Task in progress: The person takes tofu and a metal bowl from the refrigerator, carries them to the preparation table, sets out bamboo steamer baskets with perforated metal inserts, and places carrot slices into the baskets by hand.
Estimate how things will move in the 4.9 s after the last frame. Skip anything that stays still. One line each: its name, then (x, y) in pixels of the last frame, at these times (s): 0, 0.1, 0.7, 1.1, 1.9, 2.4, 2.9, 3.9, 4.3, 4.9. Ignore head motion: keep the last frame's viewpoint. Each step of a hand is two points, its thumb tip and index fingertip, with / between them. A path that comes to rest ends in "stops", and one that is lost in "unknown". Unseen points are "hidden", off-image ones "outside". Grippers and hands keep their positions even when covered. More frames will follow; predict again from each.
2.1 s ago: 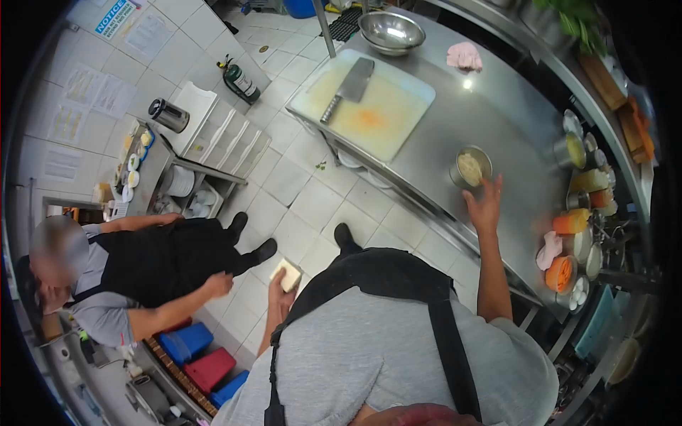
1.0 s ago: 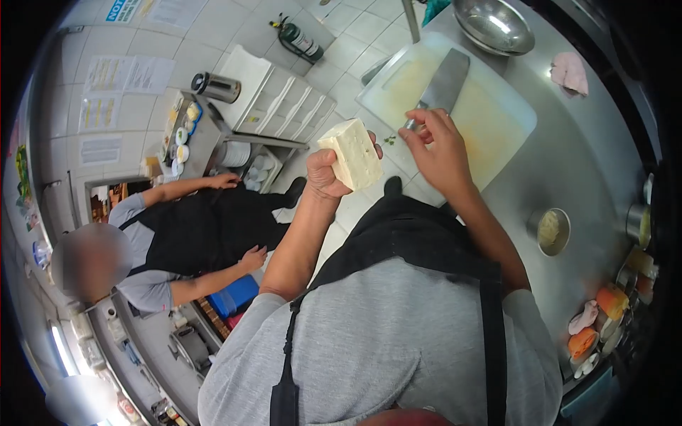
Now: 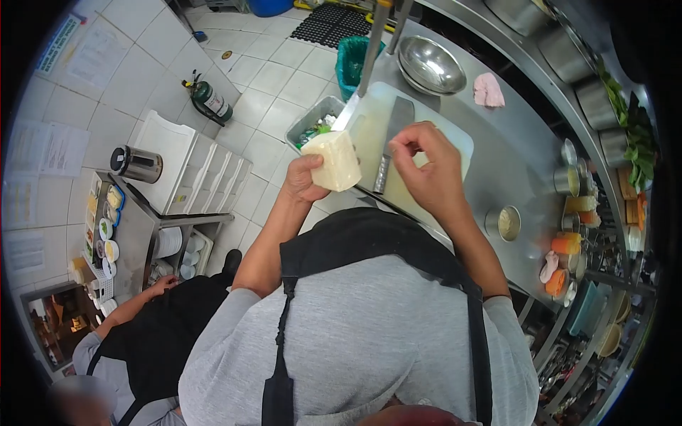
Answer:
tofu block: (332, 161) (301, 166) (259, 199) (282, 203) (302, 204) (371, 190) (433, 186) (425, 185) stops
steel cleaver: (394, 133) (394, 133) (394, 133) (394, 133) (430, 153) (458, 200) (456, 207) (451, 199) (461, 203) (459, 201)
left hand: (317, 160)/(345, 137) (284, 168)/(309, 144) (242, 207)/(257, 179) (268, 208)/(278, 185) (306, 199)/(303, 190) (384, 185)/(380, 176) (450, 184)/(442, 175) (401, 186)/(399, 168) (450, 234)/(448, 203) (461, 243)/(459, 223)
right hand: (396, 148)/(400, 143) (395, 120)/(403, 116) (326, 160)/(317, 146) (352, 132)/(351, 114) (441, 196)/(447, 178) (465, 224)/(472, 218) (470, 224)/(465, 222) (465, 227)/(468, 218) (473, 232)/(477, 221) (474, 230)/(478, 219)

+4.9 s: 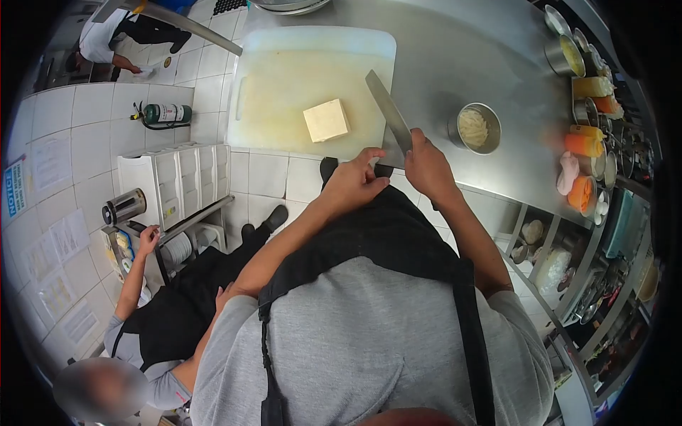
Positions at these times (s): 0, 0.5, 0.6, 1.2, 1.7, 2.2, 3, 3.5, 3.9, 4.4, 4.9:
steel cleaver: (393, 117) (393, 116) (392, 117) (395, 117) (396, 118) (396, 118) (362, 85) hidden hidden hidden hidden
left hand: (385, 181)/(380, 153) (374, 165)/(362, 133) (376, 163)/(360, 129) (382, 159)/(367, 127) (380, 156)/(370, 140) (366, 155)/(386, 138) (257, 208)/(262, 174) (156, 267)/(152, 261) (136, 277)/(133, 272) (138, 287)/(137, 281) (140, 284)/(138, 280)
right hand: (412, 154)/(416, 137) (416, 151)/(417, 136) (416, 152)/(417, 135) (415, 151)/(419, 131) (418, 151)/(420, 133) (418, 151)/(420, 133) (379, 118)/(371, 98) (184, 242)/(152, 244) (152, 269)/(127, 274) (147, 277)/(134, 284) (153, 273)/(140, 277)

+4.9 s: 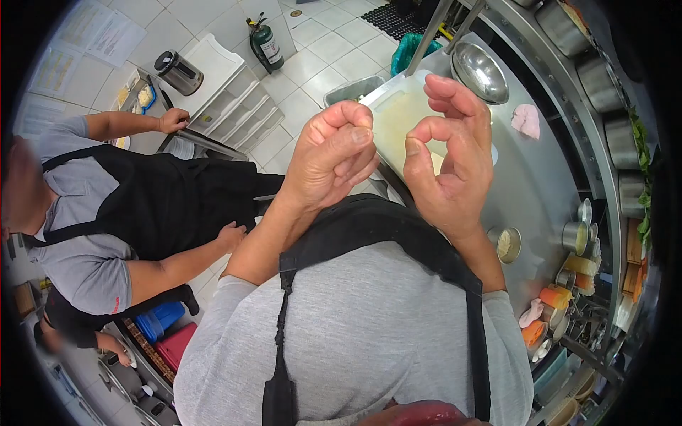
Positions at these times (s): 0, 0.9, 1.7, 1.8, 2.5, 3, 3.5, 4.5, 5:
left hand: (364, 130)/(366, 125) (364, 139)/(363, 128) (355, 131)/(353, 120) (354, 131)/(352, 120) (343, 140)/(349, 105) (329, 134)/(342, 102) (331, 121)/(346, 103) (351, 72)/(374, 69) (469, 272)/(475, 267)
right hand: (411, 143)/(417, 133) (398, 141)/(402, 121) (373, 133)/(373, 119) (372, 131)/(372, 117) (367, 120)/(366, 109) (373, 107)/(366, 99) unknown

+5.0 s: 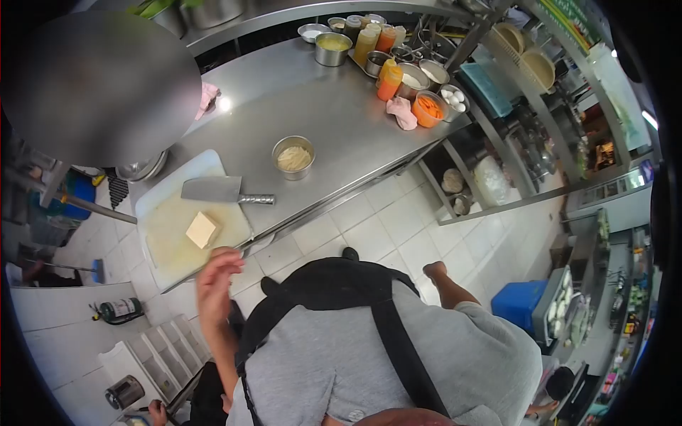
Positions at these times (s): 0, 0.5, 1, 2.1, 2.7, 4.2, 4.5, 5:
pink cloth: (402, 113) (402, 113) (394, 114) (384, 202) (384, 143) (374, 116) (379, 123) (372, 122)
left hand: (226, 274)/(233, 257) (360, 212)/(360, 197) (350, 162)/(351, 151) (385, 205)/(370, 197) (385, 220)/(348, 197) (283, 263)/(280, 256) (286, 243)/(279, 239) (298, 221)/(290, 220)
right hand: (426, 269)/(429, 271) (400, 160)/(407, 158) (393, 121)/(397, 116) (368, 178)/(358, 204) (381, 135)/(366, 141) (359, 117)/(351, 123) (394, 108)/(383, 110) (384, 104)/(376, 107)

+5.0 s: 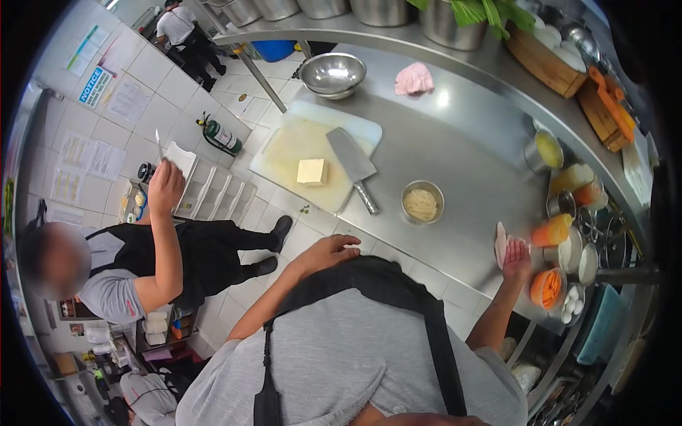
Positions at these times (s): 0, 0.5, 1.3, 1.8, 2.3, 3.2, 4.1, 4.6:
pink cloth: (505, 247) (498, 249) (472, 241) stops
left hand: (357, 251)/(358, 242) (360, 224)/(367, 216) (343, 223)/(364, 217) (330, 229)/(360, 214) (324, 225)/(352, 210) (227, 13)/outside outside outside
right hand: (528, 246)/(521, 240) (516, 245)/(509, 241) (488, 238)/(480, 234) (523, 212)/(516, 200) unknown

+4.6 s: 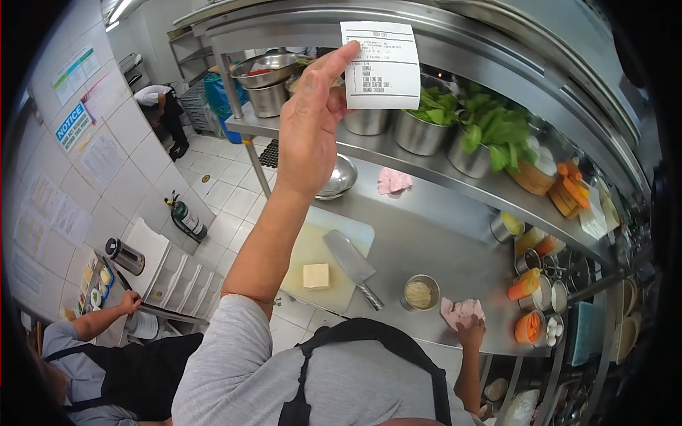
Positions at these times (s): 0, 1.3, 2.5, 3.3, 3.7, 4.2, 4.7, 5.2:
tofu block: (317, 276) hidden (317, 273) (328, 269) (452, 260) (492, 307) stops
small metal bowl of pale shredded food: (420, 293) (420, 293) (452, 288) (504, 278) stops
pink cloth: (461, 314) (496, 322) (499, 323) (501, 321) (434, 294) (520, 327) (516, 335) hidden
white paper order ticket: (380, 65) (604, 184) hidden hidden hidden hidden (608, 168) (608, 168)
left hand: (301, 73)/(350, 49) (626, 184)/(617, 176) (322, 276)/(307, 280) (337, 270)/(327, 262) (460, 263)/(454, 251) (498, 308)/(492, 301) (453, 312)/(458, 299) (376, 197)/(461, 134)
right hand: (459, 327)/(476, 315) (494, 332)/(510, 324) (465, 296)/(461, 302) (489, 317)/(501, 316) (414, 299)/(418, 291) (507, 329)/(510, 326) (505, 325)/(509, 322) (536, 301)/(535, 292)

